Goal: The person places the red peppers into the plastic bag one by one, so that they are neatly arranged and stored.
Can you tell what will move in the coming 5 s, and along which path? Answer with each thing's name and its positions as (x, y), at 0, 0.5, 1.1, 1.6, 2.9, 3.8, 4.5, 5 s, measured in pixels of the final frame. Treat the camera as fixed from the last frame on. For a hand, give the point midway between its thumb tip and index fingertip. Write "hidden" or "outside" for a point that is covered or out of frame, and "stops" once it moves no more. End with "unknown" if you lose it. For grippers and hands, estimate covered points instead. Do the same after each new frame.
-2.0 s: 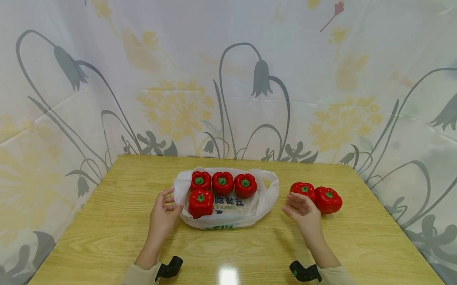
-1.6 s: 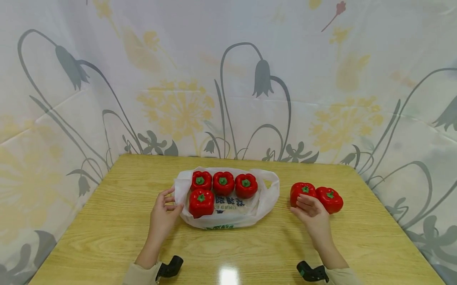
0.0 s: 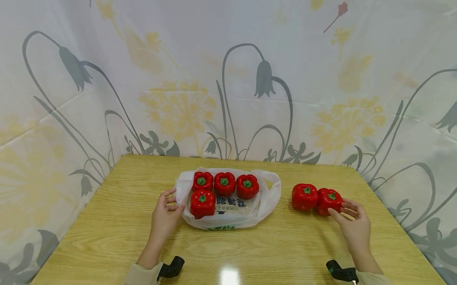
red bell pepper: (330, 202) (330, 202) (331, 201) (334, 201) (336, 197) (320, 192) (302, 191) (284, 190)
right hand: (337, 202) (335, 201) (334, 200) (339, 199) (344, 196) (326, 191) (309, 190) (292, 190)

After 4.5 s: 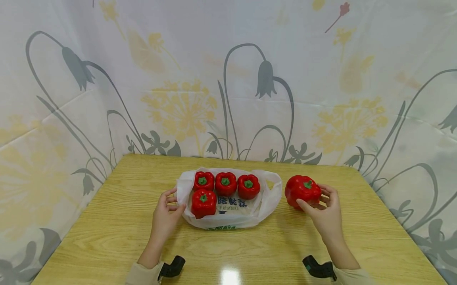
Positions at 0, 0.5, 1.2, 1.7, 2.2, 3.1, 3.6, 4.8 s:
red bell pepper: (303, 192) (286, 190) (269, 190) (253, 193) (243, 199) (228, 200) stops
right hand: (310, 190) (293, 190) (274, 190) (258, 193) (247, 197) (235, 203) (238, 204) (261, 203)

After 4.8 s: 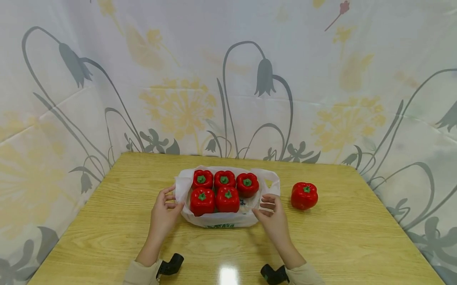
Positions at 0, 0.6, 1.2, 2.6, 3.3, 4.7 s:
red bell pepper: (304, 196) (304, 196) (304, 196) (304, 196) (306, 196) (301, 187)
right hand: (260, 201) (272, 202) (287, 200) (312, 198) (310, 193) (309, 184)

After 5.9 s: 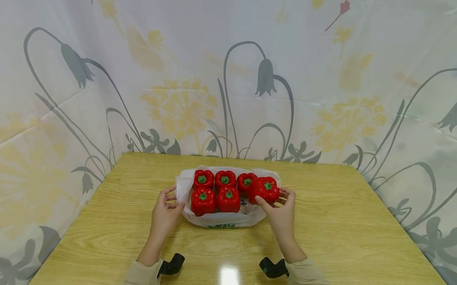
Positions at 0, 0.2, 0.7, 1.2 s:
red bell pepper: (264, 191) (258, 193) (252, 199) (252, 201)
right hand: (270, 191) (264, 193) (258, 198) (257, 200)

